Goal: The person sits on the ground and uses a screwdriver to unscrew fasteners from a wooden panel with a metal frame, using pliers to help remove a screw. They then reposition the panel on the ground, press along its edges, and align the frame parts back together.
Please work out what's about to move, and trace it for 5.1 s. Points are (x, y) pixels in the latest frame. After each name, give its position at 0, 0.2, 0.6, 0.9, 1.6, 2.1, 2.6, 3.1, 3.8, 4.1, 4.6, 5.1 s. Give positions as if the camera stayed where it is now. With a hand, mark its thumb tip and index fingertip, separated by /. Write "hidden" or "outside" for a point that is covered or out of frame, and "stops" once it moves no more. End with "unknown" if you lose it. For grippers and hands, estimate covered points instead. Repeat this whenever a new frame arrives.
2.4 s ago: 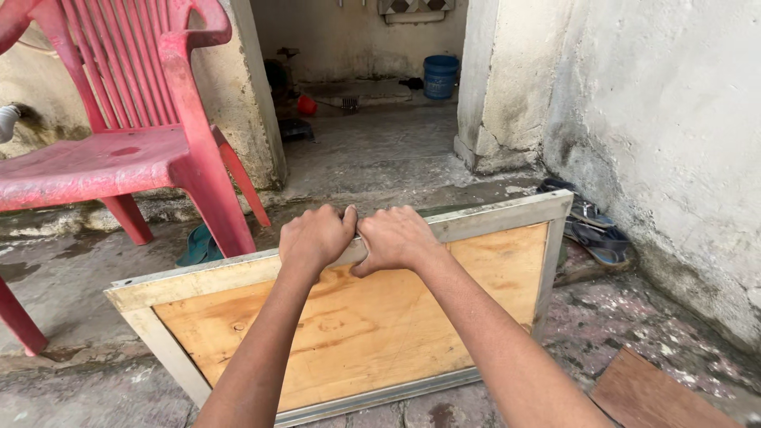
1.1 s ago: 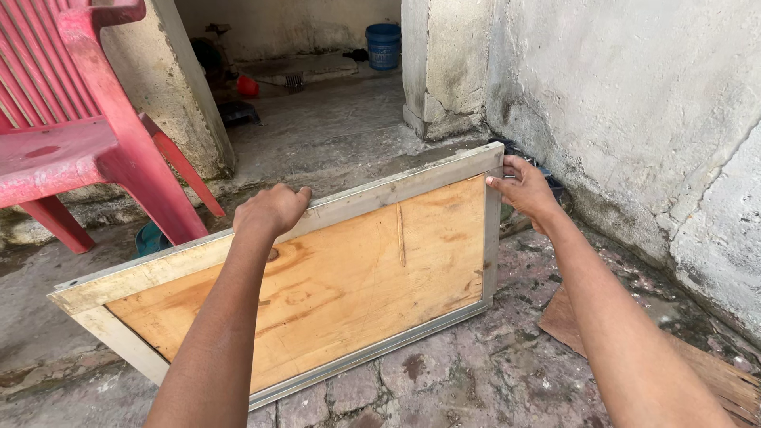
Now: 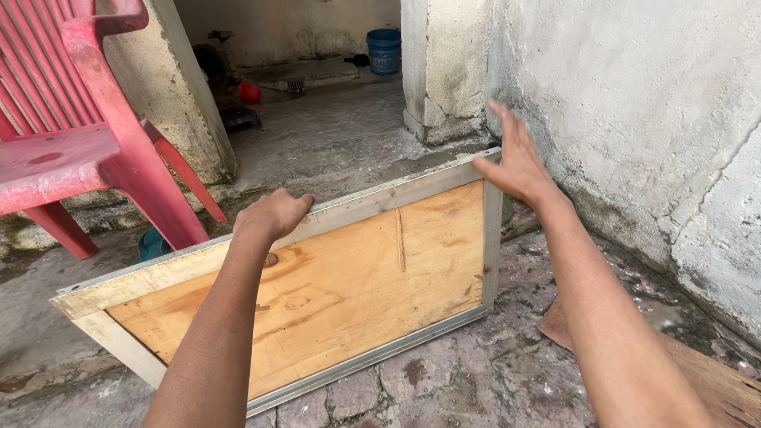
thin pale wood splinter: (401, 240) (401, 240) (401, 240) (401, 240) (401, 240) (401, 240) (401, 240) (401, 240) (401, 240) (401, 240) (392, 249) (389, 251)
right hand: (480, 167)/(493, 98) (494, 156)/(492, 99) (484, 195)/(495, 166) (481, 195)/(499, 145) (479, 196)/(498, 140) (482, 197)/(492, 150) (451, 148)/(484, 77) (433, 162)/(453, 162) (346, 228)/(345, 180) (393, 224)/(406, 219) (397, 233)/(403, 237) (394, 230)/(400, 233)

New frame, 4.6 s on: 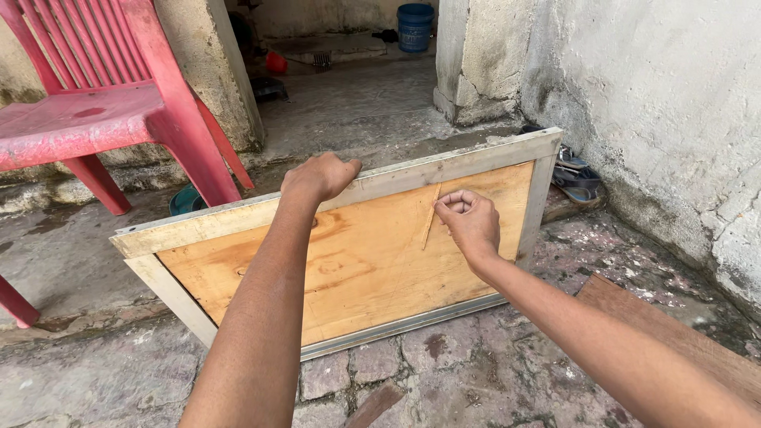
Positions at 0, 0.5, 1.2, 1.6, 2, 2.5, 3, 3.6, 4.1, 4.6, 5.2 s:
metal-framed wooden panel: (359, 252) (359, 253) (357, 252) (359, 252) (362, 253) (364, 251) (364, 253) (361, 252) (360, 252) (367, 253) (377, 249)
thin pale wood splinter: (432, 218) (431, 217) (427, 358) outside stops
right hand: (434, 204)/(440, 209) (432, 201)/(438, 204) (424, 296)/(415, 297) (412, 232)/(425, 238) (396, 334)/(398, 334) (399, 305)/(401, 296) (382, 214)/(387, 158) (384, 211)/(393, 165) (384, 213)/(394, 164) (388, 210)/(391, 163) (389, 208)/(394, 163)

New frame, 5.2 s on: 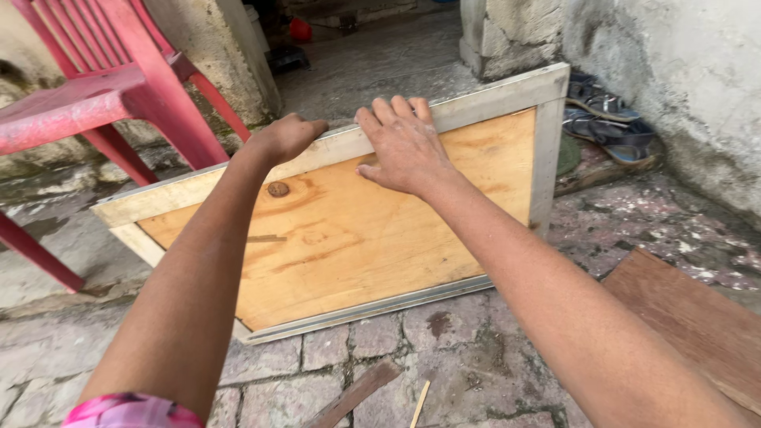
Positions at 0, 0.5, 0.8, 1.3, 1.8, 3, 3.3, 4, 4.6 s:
metal-framed wooden panel: (357, 220) (349, 226) (329, 232) (316, 240) (323, 237) (352, 235) (350, 235) (341, 225) (351, 228)
wide brown plywood scrap: (696, 327) (696, 327) (696, 327) (696, 327) (696, 327) (707, 331) (717, 325) outside outside
left hand: (323, 131)/(322, 140) (316, 124)/(311, 141) (330, 128)/(321, 131) (325, 195)/(329, 142) (322, 191)/(312, 135) (340, 193)/(327, 154) (340, 194)/(331, 146) (343, 177)/(311, 154) (339, 189)/(320, 147)
right hand: (361, 174)/(364, 122) (350, 175)/(359, 122) (353, 181)/(360, 123) (358, 187)/(344, 117) (505, 118)/(519, 44) (607, 336)/(611, 302) (616, 304)/(636, 282) (760, 240)/(752, 234) (682, 420)/(695, 361)

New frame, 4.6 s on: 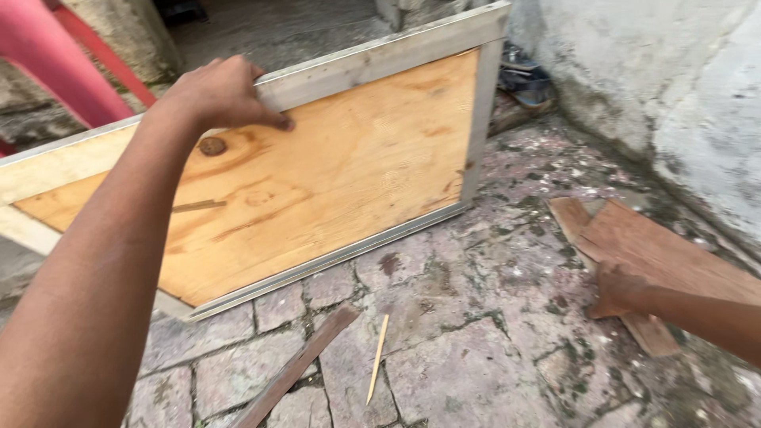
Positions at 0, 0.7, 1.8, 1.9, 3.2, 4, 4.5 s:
metal-framed wooden panel: (303, 178) (310, 184) (295, 190) (292, 189) (284, 189) (290, 192) (277, 173)
short brown plywood strip: (609, 271) (606, 279) (622, 254) (642, 242) hidden (562, 297) (562, 297)
long narrow brown wood strip: (293, 371) (293, 371) (293, 371) (293, 371) (254, 417) hidden hidden
left hand: (287, 134)/(257, 92) (292, 139)/(264, 108) (288, 144)/(262, 93) (288, 144)/(261, 101) (288, 150)/(271, 106) (287, 145)/(270, 116) (281, 135)/(269, 95)
right hand: (592, 309)/(598, 264) (593, 307)/(604, 290) (615, 250)/(638, 238) (648, 232)/(669, 236) (347, 375)/(325, 369) (295, 111)/(288, 65) (333, 131)/(338, 99)

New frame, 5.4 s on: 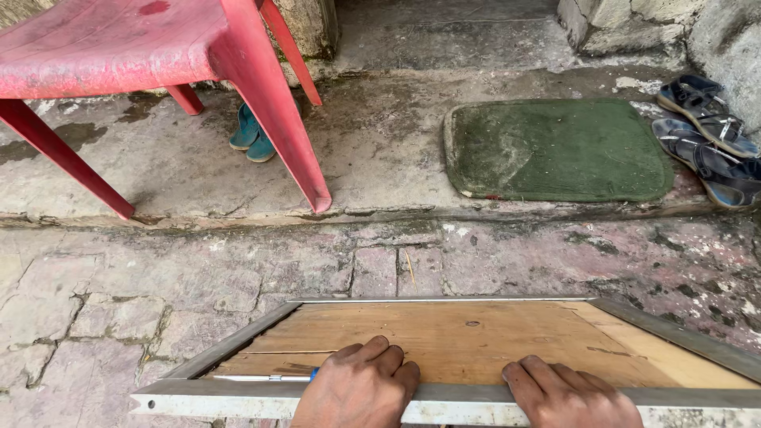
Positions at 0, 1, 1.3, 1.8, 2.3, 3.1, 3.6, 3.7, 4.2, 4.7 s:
metal-framed wooden panel: (458, 345) (477, 314) (454, 303) (441, 316) (427, 331) (441, 329) (448, 354) (449, 371) outside outside
blue-handled screwdriver: (297, 377) (301, 324) (264, 374) outside outside outside outside outside outside outside
left hand: (397, 398)/(394, 388) (409, 325)/(410, 297) (425, 314)/(418, 278) (408, 317)/(409, 277) (396, 324)/(389, 287) (407, 325)/(396, 288) (394, 352)/(383, 309) (395, 373)/(380, 329) outside/(379, 415) outside
right hand: (530, 396)/(520, 366) (506, 321)/(517, 284) (516, 278)/(526, 248) (515, 291)/(528, 241) (496, 311)/(535, 263) (503, 304)/(528, 254) (479, 332)/(500, 272) (481, 355)/(511, 305) outside/(480, 399) outside

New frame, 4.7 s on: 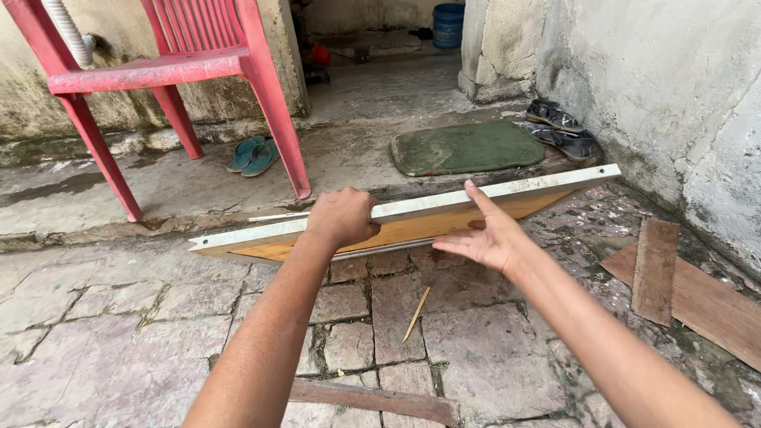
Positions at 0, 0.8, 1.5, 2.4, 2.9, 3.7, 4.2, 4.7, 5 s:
metal-framed wooden panel: (402, 226) (410, 227) (422, 230) (429, 239) (421, 262) (424, 283) (422, 299) (421, 308) (420, 309)
blue-handled screwdriver: (297, 215) (307, 229) outside outside stops
left hand: (374, 229)/(363, 219) (384, 245)/(379, 213) outside/(261, 422) (260, 261)/(286, 268) (273, 274)/(296, 274) (297, 325)/(296, 331) (295, 362)/(295, 364) (309, 380)/(307, 383) (309, 383)/(309, 386)
right hand: (469, 185)/(471, 226) (461, 183)/(454, 192) (473, 187)/(464, 194) (479, 195)/(468, 213) (485, 231)/(474, 236) (495, 294)/(479, 289) (495, 334)/(495, 349) (495, 368)/(491, 376) (495, 372)/(496, 375)

